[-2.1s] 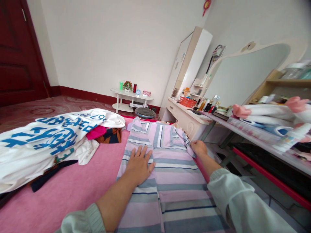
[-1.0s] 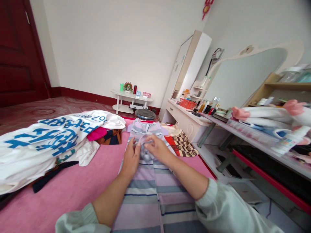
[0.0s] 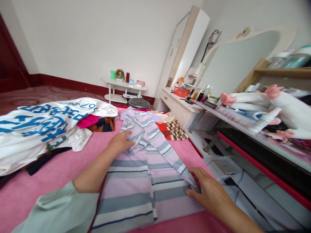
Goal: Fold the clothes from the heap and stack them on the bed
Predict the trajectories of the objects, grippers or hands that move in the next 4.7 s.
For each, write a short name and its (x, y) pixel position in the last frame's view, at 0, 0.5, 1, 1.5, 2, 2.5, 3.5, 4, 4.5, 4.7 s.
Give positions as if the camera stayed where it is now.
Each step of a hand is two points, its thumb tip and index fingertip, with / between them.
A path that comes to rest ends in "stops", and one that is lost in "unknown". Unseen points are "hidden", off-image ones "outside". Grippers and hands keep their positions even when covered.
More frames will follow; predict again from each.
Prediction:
lilac and grey striped polo shirt: (146, 165) (143, 163) (139, 159) (137, 156) (138, 154) (138, 154) (133, 152) (137, 152) stops
left hand: (134, 142)/(131, 132) (134, 133)/(132, 126) (134, 118)/(134, 112) (125, 129)/(126, 124) (126, 125)/(125, 124) (113, 115)/(114, 116) (116, 125)/(117, 118) (130, 118)/(133, 114) (135, 139)/(141, 136) (136, 140)/(142, 139)
right hand: (189, 189)/(188, 174) (186, 179)/(190, 185) (153, 199)/(155, 200) (148, 182)/(143, 177) (148, 179)/(143, 180) (148, 179)/(144, 180) (141, 119)/(140, 117) (148, 118)/(146, 120) (147, 123)/(145, 122) (144, 122)/(142, 118)

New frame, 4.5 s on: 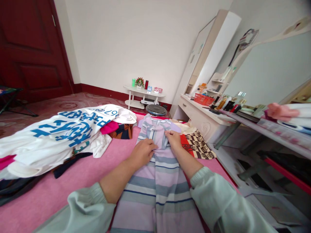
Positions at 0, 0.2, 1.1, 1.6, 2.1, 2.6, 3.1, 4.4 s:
lilac and grey striped polo shirt: (155, 170) (155, 169) (155, 168) (154, 169) (157, 177) (158, 183) (156, 188) (158, 192)
left hand: (153, 152)/(159, 149) (153, 153)/(160, 153) (154, 154)/(157, 152) (157, 151)/(154, 155) (154, 151)/(156, 148) (151, 188)/(154, 166) outside (154, 228)/(164, 216)
right hand: (165, 134)/(163, 132) (163, 132)/(161, 128) (160, 127)/(162, 128) (154, 132)/(149, 130) (168, 160)/(164, 151) (172, 171)/(168, 168) (155, 165)/(159, 165) outside

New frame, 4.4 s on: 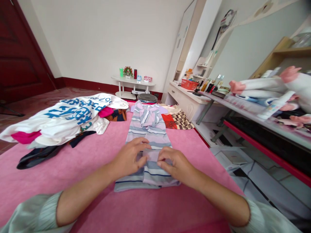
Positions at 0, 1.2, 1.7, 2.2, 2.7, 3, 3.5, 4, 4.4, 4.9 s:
lilac and grey striped polo shirt: (147, 142) (147, 143) (148, 145) (147, 155) (146, 137) (148, 136) (148, 139) (147, 138) (147, 136) (146, 136)
left hand: (145, 160)/(151, 154) (124, 167)/(138, 162) unknown
right hand: (159, 166)/(160, 168) (176, 168)/(165, 165) (183, 175)/(170, 173) (182, 163)/(176, 169) (162, 122)/(164, 118) (164, 120)/(165, 116) (150, 126)/(150, 118) (152, 122)/(153, 117) (155, 126)/(158, 121) (157, 130)/(160, 124)

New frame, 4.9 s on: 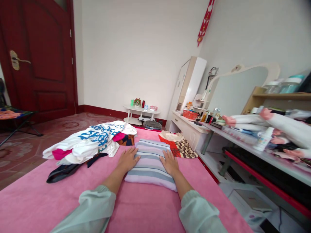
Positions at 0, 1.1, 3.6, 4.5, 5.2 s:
lilac and grey striped polo shirt: (151, 162) (150, 162) (152, 174) (155, 176) (153, 178)
left hand: (139, 156)/(138, 149) (139, 156)/(138, 149) (192, 223)/(184, 212) (131, 192)/(140, 196) (141, 157)/(141, 155)

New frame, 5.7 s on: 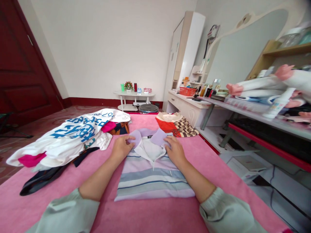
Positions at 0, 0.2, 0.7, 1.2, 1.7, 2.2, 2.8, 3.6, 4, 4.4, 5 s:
left hand: (136, 144)/(136, 139) (136, 140)/(138, 137) (149, 155)/(150, 146) (149, 155)/(149, 145) (149, 156)/(147, 143) (149, 156)/(147, 144) (151, 143)/(150, 134) (136, 146)/(134, 136) (131, 170)/(131, 149) (128, 181)/(125, 162) (137, 179)/(138, 167)
right hand: (167, 146)/(163, 140) (165, 145)/(161, 141) (151, 147)/(157, 141) (175, 138)/(175, 135) (166, 133)/(172, 129) (170, 135)/(172, 131) (163, 135)/(164, 128) (164, 142)/(169, 133) (167, 172)/(170, 148) (181, 163)/(181, 152) (179, 162)/(175, 151)

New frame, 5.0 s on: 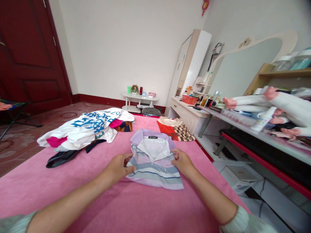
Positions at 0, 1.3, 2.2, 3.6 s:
lilac and grey striped polo shirt: (154, 160) (174, 128) hidden (172, 128)
left hand: (137, 167)/(138, 159) (134, 144)/(136, 144) stops
right hand: (173, 161)/(171, 150) (174, 116)/(175, 118) unknown

